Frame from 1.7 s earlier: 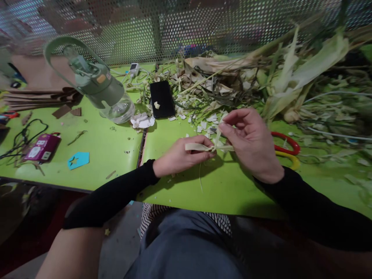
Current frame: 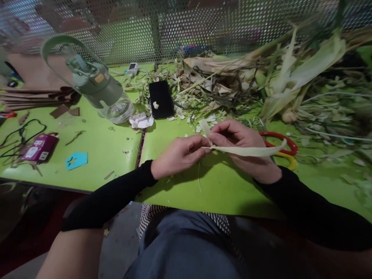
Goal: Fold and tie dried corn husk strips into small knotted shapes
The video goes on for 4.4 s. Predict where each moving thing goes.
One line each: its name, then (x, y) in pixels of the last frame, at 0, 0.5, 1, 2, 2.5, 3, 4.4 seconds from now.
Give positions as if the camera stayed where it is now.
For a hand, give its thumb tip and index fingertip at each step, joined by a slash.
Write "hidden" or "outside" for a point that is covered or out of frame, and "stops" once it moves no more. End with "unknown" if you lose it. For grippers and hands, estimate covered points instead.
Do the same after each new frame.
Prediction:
knotted pale corn husk strip: (215, 146) (207, 141) (204, 137) (212, 136) (213, 138) (206, 139) (206, 137)
left hand: (212, 149)/(208, 152) (205, 140)/(204, 135) (208, 138)/(210, 138) (211, 130)/(206, 136) (218, 140)/(207, 137) (215, 137)/(208, 154) (206, 140)/(205, 134)
right hand: (206, 133)/(212, 136) (201, 141)/(211, 144) (208, 128)/(214, 142) (216, 126)/(220, 134) (214, 125)/(219, 132) (208, 129)/(212, 133) (210, 130)/(210, 129)

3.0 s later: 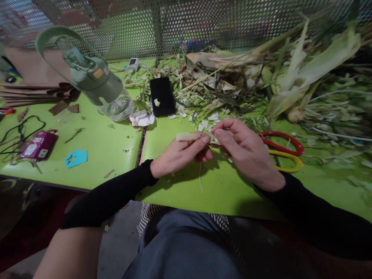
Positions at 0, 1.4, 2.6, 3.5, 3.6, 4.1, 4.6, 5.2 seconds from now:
knotted pale corn husk strip: (209, 138) (209, 136) (212, 137) (212, 142) (211, 144) (206, 143) (217, 146) (202, 127)
left hand: (219, 136)/(210, 153) (208, 140)/(208, 133) (212, 138)/(204, 142) (227, 153)/(214, 142) (223, 150)/(210, 145) (208, 152)/(203, 152) (211, 153)/(218, 145) (201, 127)/(199, 124)
right hand: (212, 128)/(215, 133) (213, 130)/(214, 128) (212, 132)/(216, 139) (213, 127)/(213, 132) (212, 131)/(213, 133) (211, 133)/(214, 133) (218, 122)/(222, 124) (197, 145)/(202, 141)

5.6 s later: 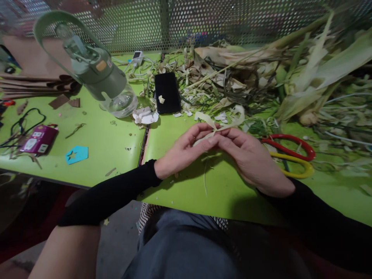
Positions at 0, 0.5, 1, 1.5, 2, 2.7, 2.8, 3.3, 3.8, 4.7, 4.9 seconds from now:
knotted pale corn husk strip: (216, 130) (220, 130) (213, 135) (214, 134) (213, 139) (214, 138) (213, 138) (221, 139) (220, 139) (222, 145) (223, 146)
left hand: (218, 136)/(217, 130) (218, 144)/(225, 129) (211, 136)/(208, 140) (214, 137)/(205, 132) (210, 143)/(207, 145) (212, 143)/(206, 147) (212, 144)/(205, 147) (213, 144)/(210, 147) (223, 145)/(212, 144) (227, 155)/(217, 158) (230, 155)/(217, 155)
right hand: (212, 134)/(208, 138) (209, 137)/(210, 141) (212, 139)/(208, 137) (215, 131)/(217, 149) (212, 133)/(214, 145) (210, 133)/(210, 141) (211, 132)/(212, 142) (220, 129)/(216, 135) (219, 130)/(213, 134) (217, 134)/(217, 140) (219, 133)/(211, 136)

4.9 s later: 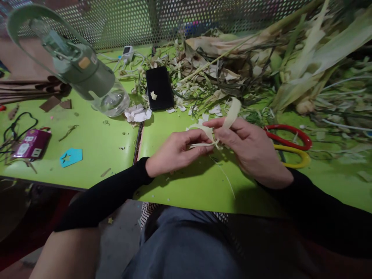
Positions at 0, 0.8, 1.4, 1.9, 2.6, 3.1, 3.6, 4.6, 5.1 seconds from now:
knotted pale corn husk strip: (216, 140) (211, 135) (216, 135) (215, 139) (216, 139) (219, 145) (216, 130) (211, 128) (212, 131)
left hand: (223, 149)/(211, 150) (216, 140)/(201, 136) (211, 133)/(206, 135) (223, 148)/(210, 142) (219, 147)/(211, 143) (220, 154)/(213, 152) (213, 134)/(199, 129) (214, 133)/(205, 137) (220, 138)/(206, 136)
right hand: (210, 127)/(205, 130) (207, 127)/(213, 128) (213, 122)/(217, 129) (210, 125)/(215, 131) (209, 126)/(213, 129) (207, 130)/(212, 134) (213, 122)/(217, 126) (204, 129)/(205, 128) (209, 124)/(205, 131)

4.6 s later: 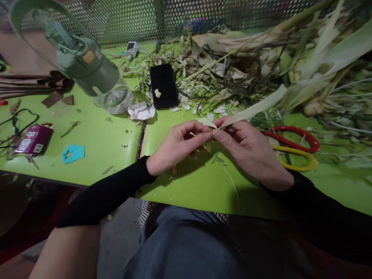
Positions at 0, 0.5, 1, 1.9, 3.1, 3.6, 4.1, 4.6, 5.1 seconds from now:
knotted pale corn husk strip: (217, 128) (217, 131) (217, 133) (217, 134) (217, 135) (209, 131) (209, 130) (217, 126) (217, 127)
left hand: (220, 133)/(210, 136) (226, 138)/(211, 136) (225, 127)/(206, 140) (237, 140)/(212, 141) (212, 134)/(215, 136) (213, 123)/(207, 129) (216, 132)/(210, 128) (215, 139)/(223, 120) (206, 115)/(205, 126)
right hand: (210, 128)/(210, 127) (215, 124)/(209, 131) (226, 122)/(217, 132) (217, 122)/(208, 132) (233, 116)/(228, 112) (209, 145)/(199, 148) (213, 136)/(210, 134) (212, 132)/(217, 120) (220, 132)/(214, 132)

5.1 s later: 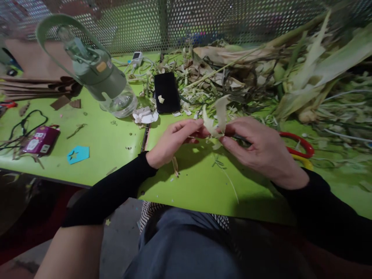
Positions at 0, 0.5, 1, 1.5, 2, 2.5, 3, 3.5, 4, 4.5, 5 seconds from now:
knotted pale corn husk strip: (217, 132) (214, 131) (211, 142) (212, 131) (201, 128) (207, 132) (210, 132) (209, 131) (203, 125) (211, 137) (208, 131)
left hand: (206, 121)/(206, 131) (212, 136)/(212, 135) (224, 150)/(219, 148) (213, 126)/(218, 131) (215, 124)/(204, 128) (207, 124)/(206, 125) (208, 130)/(209, 129) (218, 134)/(211, 129) (207, 124)/(200, 123) (227, 145)/(214, 145) (211, 125)/(202, 129)
right hand: (220, 136)/(215, 136) (225, 134)/(211, 130) (224, 139)/(202, 134) (213, 140)/(218, 134) (204, 147)/(202, 149) (209, 143)/(208, 144) (216, 137)/(214, 139) (211, 136)/(210, 132) (208, 147)/(205, 150) (220, 132)/(214, 139) (217, 134)/(214, 136)

